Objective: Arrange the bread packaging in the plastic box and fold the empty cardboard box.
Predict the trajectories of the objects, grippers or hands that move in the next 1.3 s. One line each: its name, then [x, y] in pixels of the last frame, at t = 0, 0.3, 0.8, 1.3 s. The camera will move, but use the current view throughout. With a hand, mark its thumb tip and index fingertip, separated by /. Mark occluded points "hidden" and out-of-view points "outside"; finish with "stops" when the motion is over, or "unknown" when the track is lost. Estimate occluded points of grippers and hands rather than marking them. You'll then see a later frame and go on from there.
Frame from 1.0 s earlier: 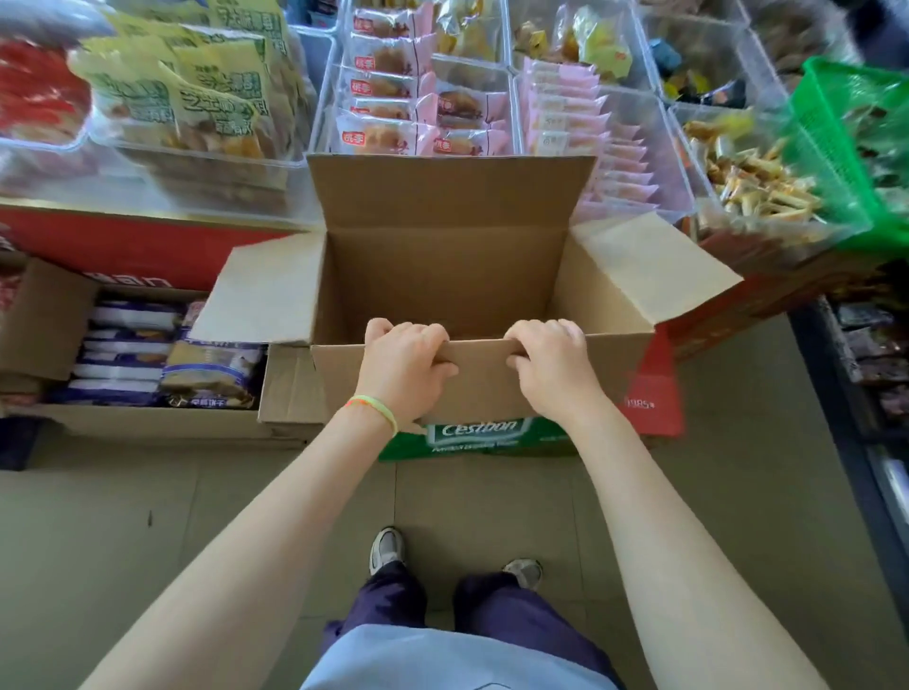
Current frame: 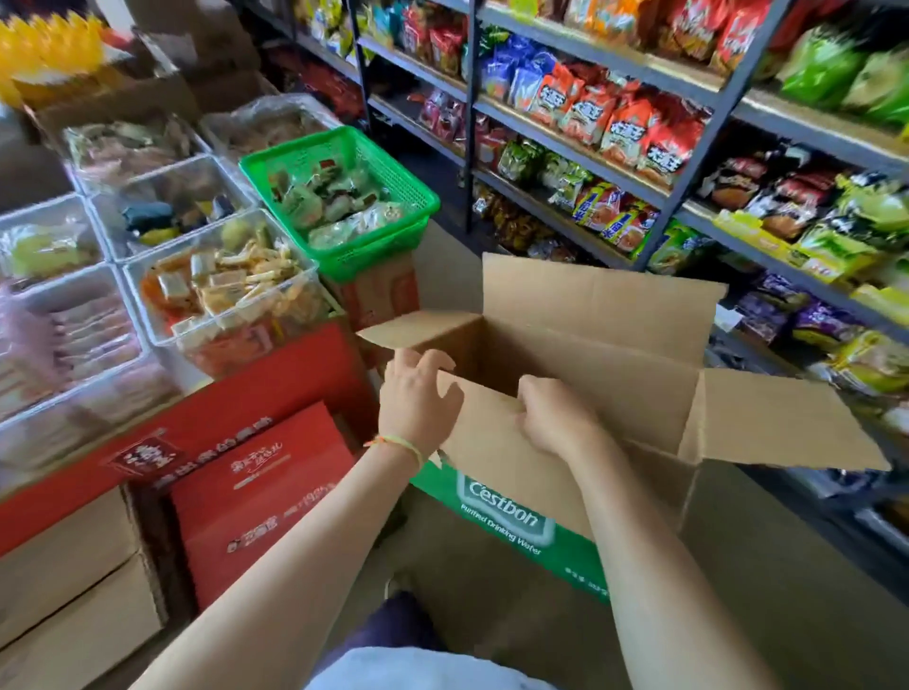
open C'estbon cardboard box: [575, 420] [617, 327] [571, 150] [525, 88]
left hand: [455, 387]/[450, 366] [567, 304]/[548, 328] [529, 185]/[518, 193] [513, 150]/[506, 160]
right hand: [515, 410]/[522, 405] [562, 321]/[561, 317] [580, 212]/[585, 210] [522, 153]/[526, 163]

